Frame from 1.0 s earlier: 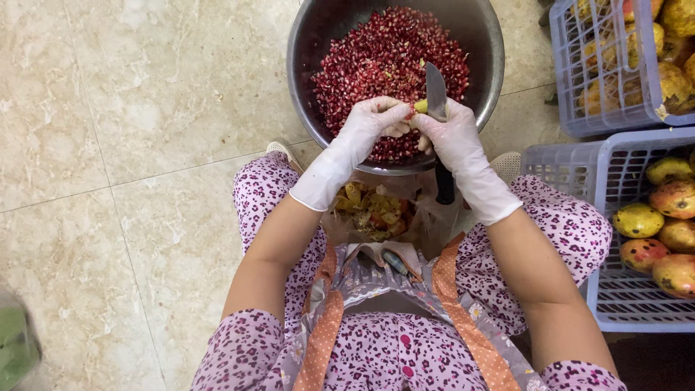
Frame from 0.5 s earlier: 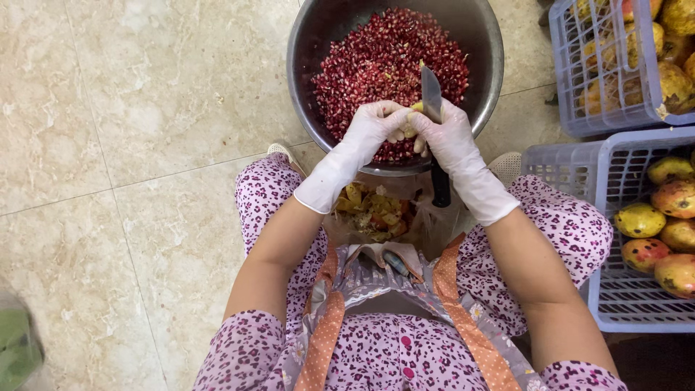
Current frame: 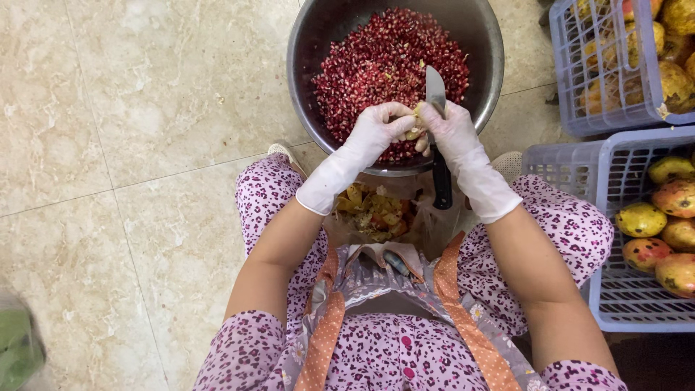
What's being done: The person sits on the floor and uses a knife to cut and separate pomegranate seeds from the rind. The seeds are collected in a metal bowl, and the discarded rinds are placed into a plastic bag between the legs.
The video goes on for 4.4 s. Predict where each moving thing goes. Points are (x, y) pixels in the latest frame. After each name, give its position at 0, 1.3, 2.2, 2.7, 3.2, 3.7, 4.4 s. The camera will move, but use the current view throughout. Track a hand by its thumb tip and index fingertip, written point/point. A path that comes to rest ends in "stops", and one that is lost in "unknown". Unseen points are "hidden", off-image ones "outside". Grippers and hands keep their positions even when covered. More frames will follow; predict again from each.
black-handled knife: (439, 135) (439, 129) (460, 118) (500, 114) (511, 107) stops
piece of pomegranate rind: (414, 123) (408, 116) (378, 194) hidden hidden hidden hidden
small pale pith scrap: hidden hidden (397, 116) (401, 115) (380, 65) (375, 71) (403, 60)
left hand: (414, 120)/(417, 123) (402, 118)/(402, 106) (387, 202)/(391, 198) (401, 120)/(405, 109) (377, 76)/(385, 70) (376, 69)/(380, 69) (407, 53)/(411, 50)
right hand: (421, 106)/(417, 116) (416, 119)/(417, 103) (439, 117)/(444, 92) (471, 100)/(481, 78) (483, 97)/(492, 75) stops

